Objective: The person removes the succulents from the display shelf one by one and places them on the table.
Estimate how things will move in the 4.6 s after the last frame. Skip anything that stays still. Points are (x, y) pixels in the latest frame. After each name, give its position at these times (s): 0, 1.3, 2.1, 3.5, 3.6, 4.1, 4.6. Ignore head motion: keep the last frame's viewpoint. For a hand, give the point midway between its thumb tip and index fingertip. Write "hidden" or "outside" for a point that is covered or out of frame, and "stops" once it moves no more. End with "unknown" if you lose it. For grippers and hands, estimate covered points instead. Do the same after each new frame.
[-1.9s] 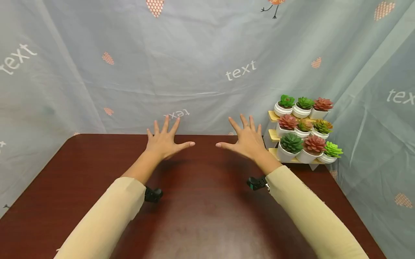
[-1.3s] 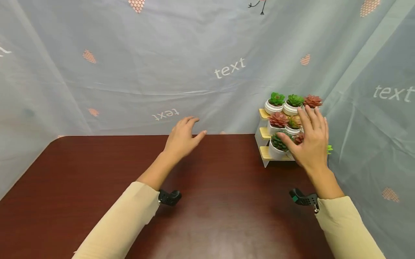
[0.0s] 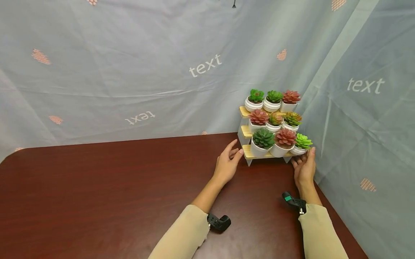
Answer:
pink succulent in round white pot: (283, 142) (283, 143) (281, 143) (280, 144) (279, 144) (277, 144) (275, 144)
left hand: (231, 143) (239, 147) (238, 147) stops
right hand: (298, 144) (282, 149) (279, 149) (278, 151) stops

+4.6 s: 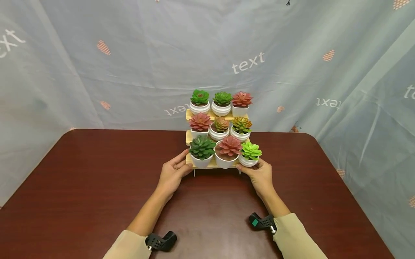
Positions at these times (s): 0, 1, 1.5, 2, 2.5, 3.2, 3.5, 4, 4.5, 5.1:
lime green succulent in ribbed white pot: (250, 155) (248, 154) (248, 154) (247, 153) (247, 153) (247, 153) (247, 153) (249, 153) (267, 147) (282, 140)
right hand: (230, 160) (230, 160) (236, 157) (235, 158) (236, 155) (237, 154) (240, 152) (240, 152) (257, 146) (271, 139)

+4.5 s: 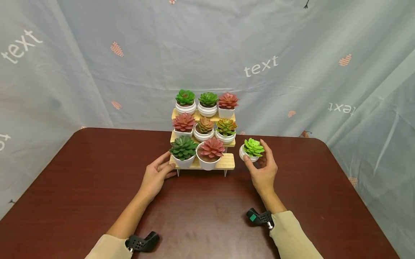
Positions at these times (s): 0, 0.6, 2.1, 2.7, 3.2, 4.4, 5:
lime green succulent in ribbed white pot: (252, 150) (268, 143) stops
right hand: (243, 148) (259, 142) (261, 143) (263, 142) (265, 138) (209, 143) (199, 154)

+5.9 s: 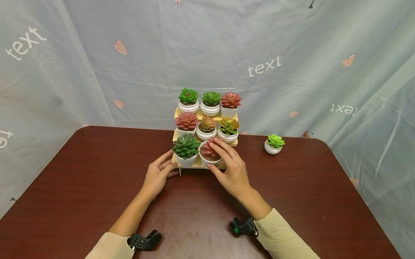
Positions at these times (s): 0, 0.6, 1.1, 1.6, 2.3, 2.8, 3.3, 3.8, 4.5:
pink succulent in round white pot: (211, 153) (213, 152) (214, 149) (238, 135) (287, 121) (302, 123) (304, 129) (301, 141) (297, 147)
right hand: (200, 153) (201, 154) (205, 151) (229, 135) (276, 120) (292, 121) (295, 127) (291, 137) (287, 143)

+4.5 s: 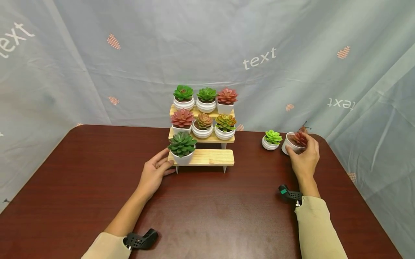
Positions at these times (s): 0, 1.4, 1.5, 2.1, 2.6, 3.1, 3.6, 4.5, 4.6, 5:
dark green succulent in round white pot: (183, 148) (183, 148) (183, 148) (183, 148) (183, 148) (183, 148) (182, 149) (183, 145) (185, 142) (190, 136)
right hand: (284, 139) (284, 120) (276, 120) (187, 136) (171, 142) (171, 146) (170, 147) (173, 143) (174, 140) (178, 136)

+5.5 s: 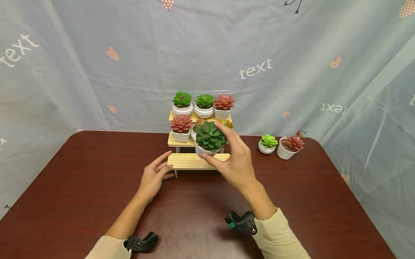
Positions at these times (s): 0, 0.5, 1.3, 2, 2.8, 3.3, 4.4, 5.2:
dark green succulent in round white pot: (210, 140) (246, 138) (295, 128) (324, 134) (320, 146) (315, 151) stops
right hand: (199, 139) (235, 138) (283, 127) (313, 129) (311, 143) (305, 148) (312, 136) (243, 113)

